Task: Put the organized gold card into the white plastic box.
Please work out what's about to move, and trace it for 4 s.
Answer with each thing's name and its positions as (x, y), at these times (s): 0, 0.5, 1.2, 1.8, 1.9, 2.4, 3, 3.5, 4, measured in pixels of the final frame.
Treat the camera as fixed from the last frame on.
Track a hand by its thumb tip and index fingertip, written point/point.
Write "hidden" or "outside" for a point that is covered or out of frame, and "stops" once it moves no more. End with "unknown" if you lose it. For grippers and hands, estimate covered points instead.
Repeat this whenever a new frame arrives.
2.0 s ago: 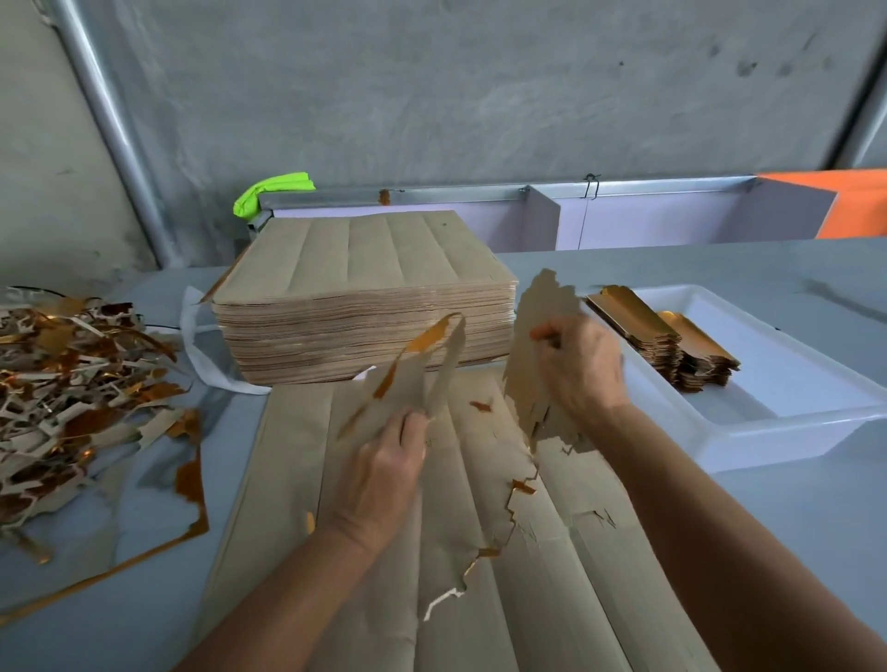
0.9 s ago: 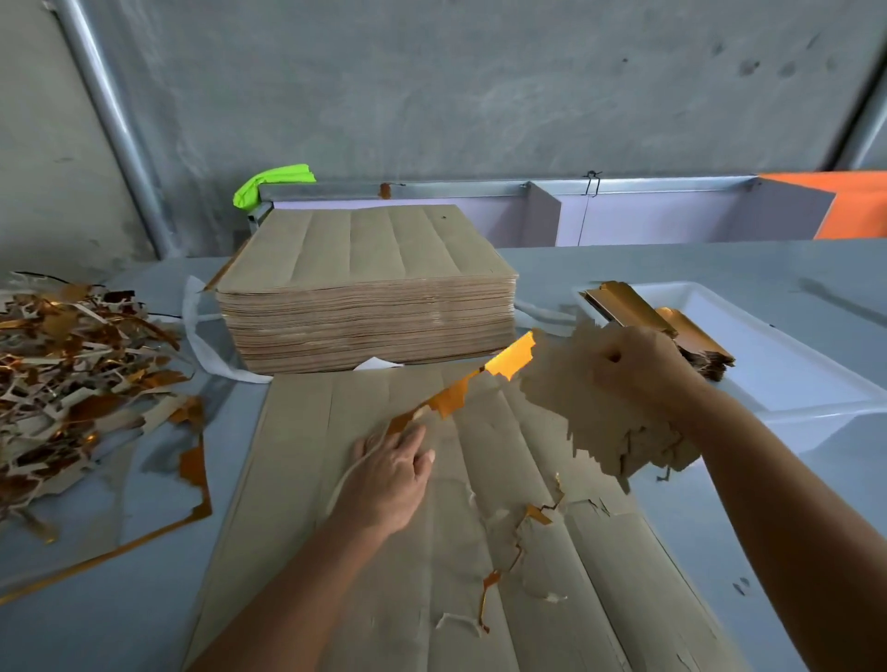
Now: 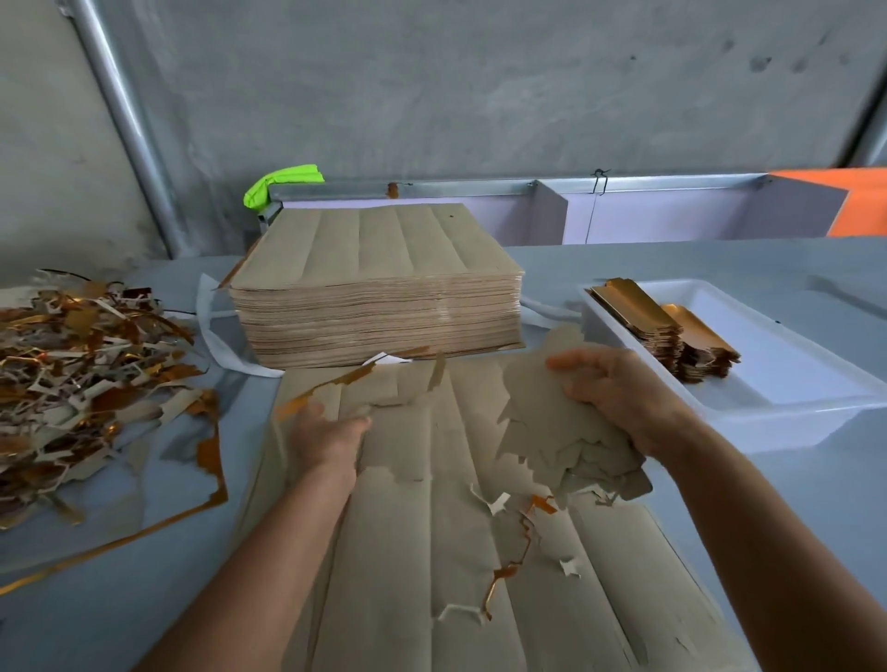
bunch of gold die-cut cards: (565, 418) (519, 455) (477, 430) (504, 410) (512, 412) (498, 432) (495, 435) (486, 406) (518, 358)
gold cardboard trim strip: (340, 380) (369, 404) (379, 401) (343, 364) (347, 361) (379, 406) (392, 316) (370, 349) (431, 446)
left hand: (370, 417)/(331, 408) (399, 449)/(354, 432) (376, 420)/(355, 394) (343, 385)/(344, 388) (349, 386)/(342, 386) (379, 431)/(370, 421) (419, 354)/(419, 341) (357, 362)/(376, 364) (480, 491)/(456, 485)
right hand: (566, 382)/(543, 355) (518, 422)/(496, 405) (489, 431)/(459, 411) (508, 417)/(512, 310) (511, 416)/(522, 314) (493, 412)/(461, 378) (447, 368)/(434, 341) (490, 387)/(495, 374) (527, 346)/(541, 345)

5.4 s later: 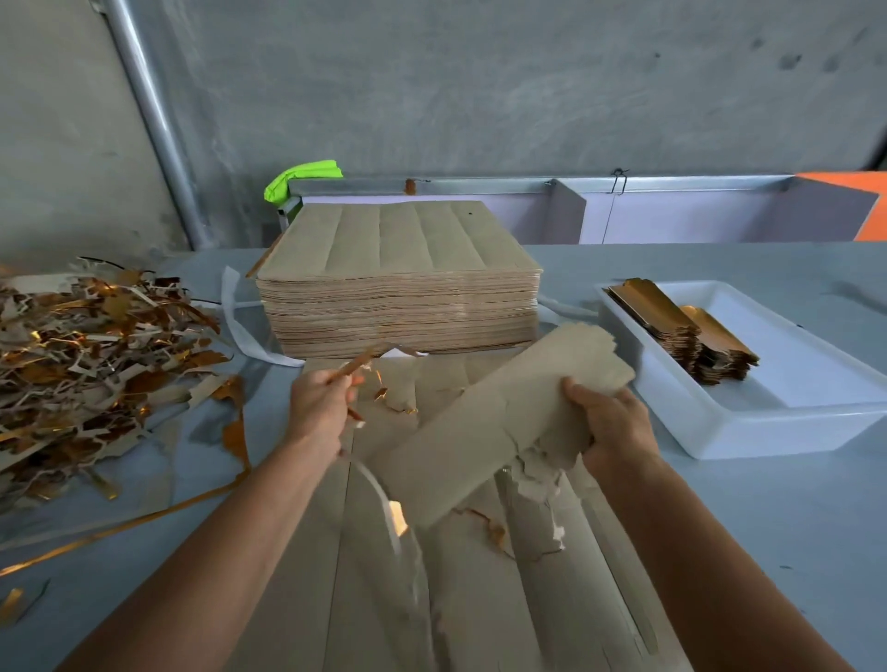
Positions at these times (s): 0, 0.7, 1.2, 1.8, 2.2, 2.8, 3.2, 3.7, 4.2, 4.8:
bunch of gold die-cut cards: (552, 402) (550, 371) (572, 374) (680, 362) (555, 413) (479, 408) (611, 378) (570, 366) (633, 397) (679, 364)
gold cardboard trim strip: (353, 371) (436, 414) (420, 414) (389, 391) (372, 357) (410, 342) (300, 378) (504, 496) (383, 421) (434, 426)
left hand: (342, 375)/(361, 377) (483, 448)/(468, 416) (445, 447)/(435, 432) (391, 412)/(397, 410) (379, 367)/(388, 375) (385, 364)/(388, 365) (288, 394)/(290, 396) (532, 481)/(521, 486) (309, 331)/(328, 338) (472, 467)/(441, 415)
right hand: (564, 375)/(581, 371) (556, 351)/(561, 333) (562, 369)/(575, 346) (673, 347)/(692, 345) (543, 387)/(555, 368) (474, 388)/(484, 374) (609, 362)/(621, 363) (573, 355)/(589, 354) (633, 382)/(645, 393) (681, 354)/(693, 360)

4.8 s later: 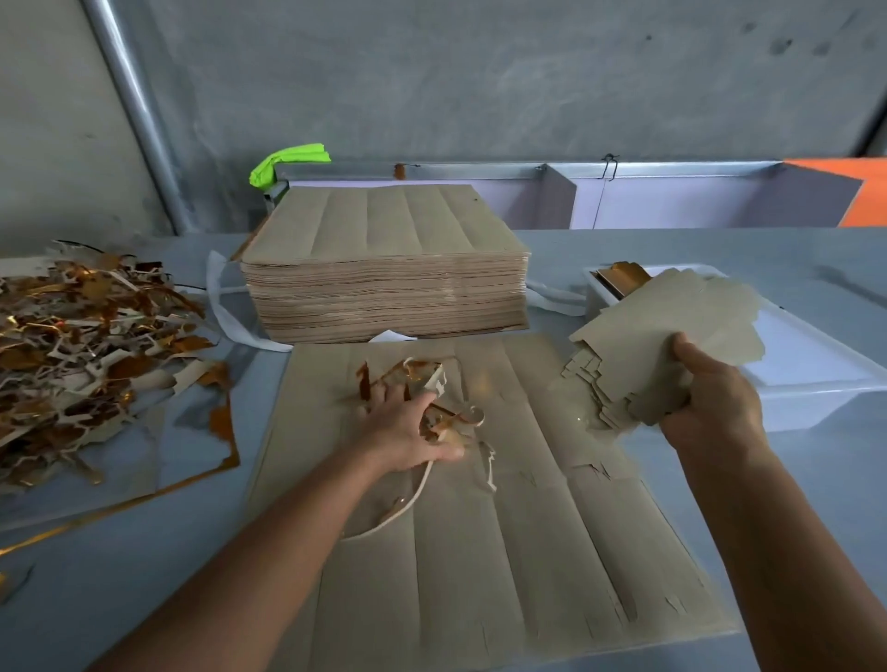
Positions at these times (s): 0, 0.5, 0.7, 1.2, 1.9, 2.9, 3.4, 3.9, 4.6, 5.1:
bunch of gold die-cut cards: (663, 344) (685, 339) (676, 345) (492, 371) (410, 402) (421, 436) (407, 465) (403, 462) (404, 464) (413, 448)
gold cardboard trim strip: (423, 409) (559, 439) (528, 435) (216, 302) (92, 441) hidden hidden hidden hidden hidden
left hand: (460, 448)/(430, 398) (543, 458)/(565, 433) (504, 456)/(520, 434) (197, 337)/(207, 306) (121, 407)/(122, 395) (430, 468)/(402, 401) (420, 481)/(395, 409) (416, 478)/(400, 421) (407, 391)/(409, 385) (321, 323)/(331, 337)
right hand: (664, 334)/(676, 340) (694, 324)/(706, 325) (686, 337)/(696, 340) (494, 355)/(492, 350) (413, 383)/(419, 367) (421, 487)/(419, 406) (448, 420)/(425, 412) (429, 406)/(445, 377) (407, 472)/(410, 458) (435, 455)/(448, 459)

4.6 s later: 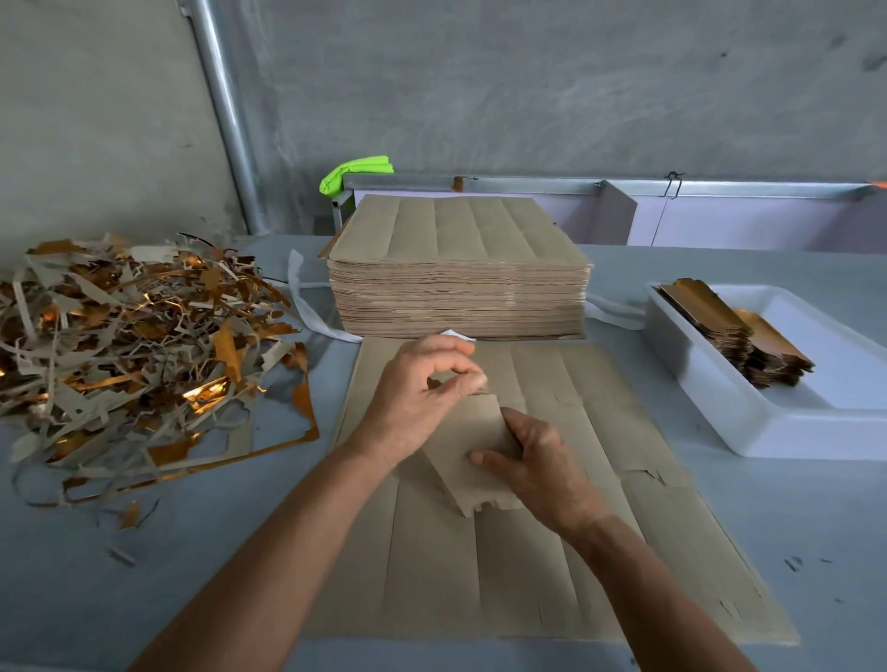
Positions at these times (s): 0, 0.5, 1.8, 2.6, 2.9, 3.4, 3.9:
bunch of gold die-cut cards: (471, 446) (480, 432) (473, 419) (498, 452) (495, 446) (483, 425) (453, 390)
left hand: (482, 378)/(484, 373) (411, 313)/(420, 324) (452, 403)/(449, 394) (484, 430)/(472, 427) (465, 394)/(456, 397) (463, 411)/(443, 396) (431, 384)/(413, 373)
right hand: (474, 453)/(476, 441) (499, 441)/(513, 445) (497, 422)/(513, 406) (551, 405)/(539, 430) (561, 408)/(534, 415) (544, 434)/(539, 418) (547, 454)/(530, 437)

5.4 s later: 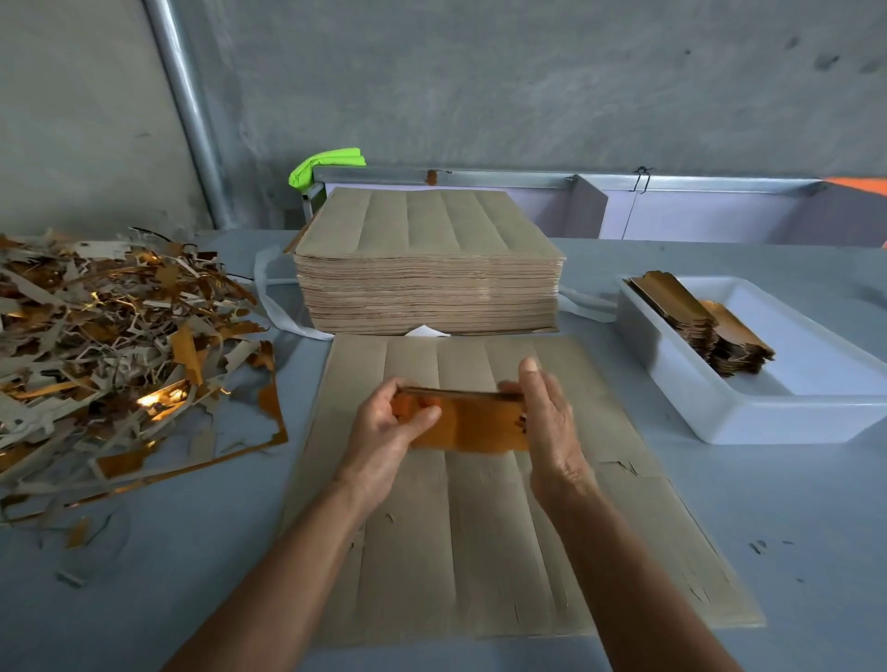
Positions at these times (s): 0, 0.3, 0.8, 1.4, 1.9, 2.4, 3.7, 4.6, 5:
bunch of gold die-cut cards: (464, 420) (463, 434) (480, 415) (560, 374) (685, 324) (773, 289) (730, 307) (738, 316) (742, 320)
left hand: (444, 411)/(427, 387) (434, 396)/(434, 402) (459, 366)/(444, 363) (530, 364)/(538, 380) (650, 305)/(653, 333) (755, 303)/(739, 282) (730, 350)/(729, 341) (639, 365)/(638, 352) (489, 496)/(466, 448)
right hand: (524, 361)/(503, 370) (514, 394)/(482, 415) (506, 412)/(500, 405) (582, 387)/(588, 364) (713, 354)/(695, 324) (795, 315)/(808, 302) (770, 332)/(767, 330) (716, 302)/(702, 293) (582, 414)/(568, 406)

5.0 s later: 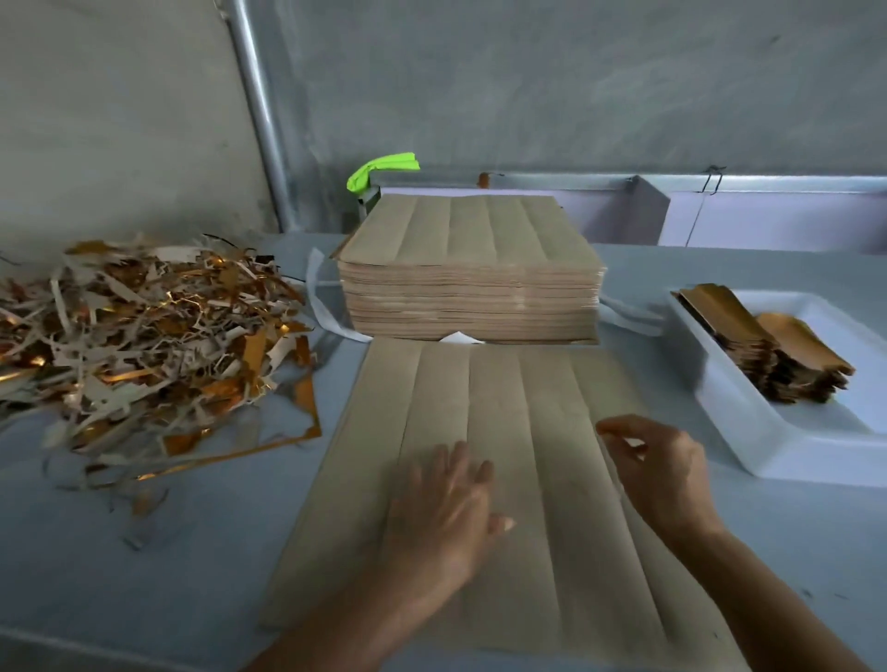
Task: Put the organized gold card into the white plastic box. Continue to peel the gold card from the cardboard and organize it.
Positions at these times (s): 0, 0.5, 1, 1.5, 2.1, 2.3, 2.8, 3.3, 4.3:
left hand: (507, 507)/(488, 458) (383, 533)/(385, 552) (334, 394)/(343, 387) (446, 452)/(423, 401) (487, 496)/(462, 483) (487, 496)/(462, 483) (522, 549)/(501, 523) (716, 616)/(668, 533) (679, 506)/(643, 528)
right hand: (608, 433)/(594, 423) (587, 514)/(566, 505) (589, 506)/(570, 496) (635, 507)/(667, 488) (719, 493)/(707, 473) (722, 500)/(708, 496) (730, 539)/(724, 523) (731, 530)/(719, 525) (684, 497)/(679, 484)

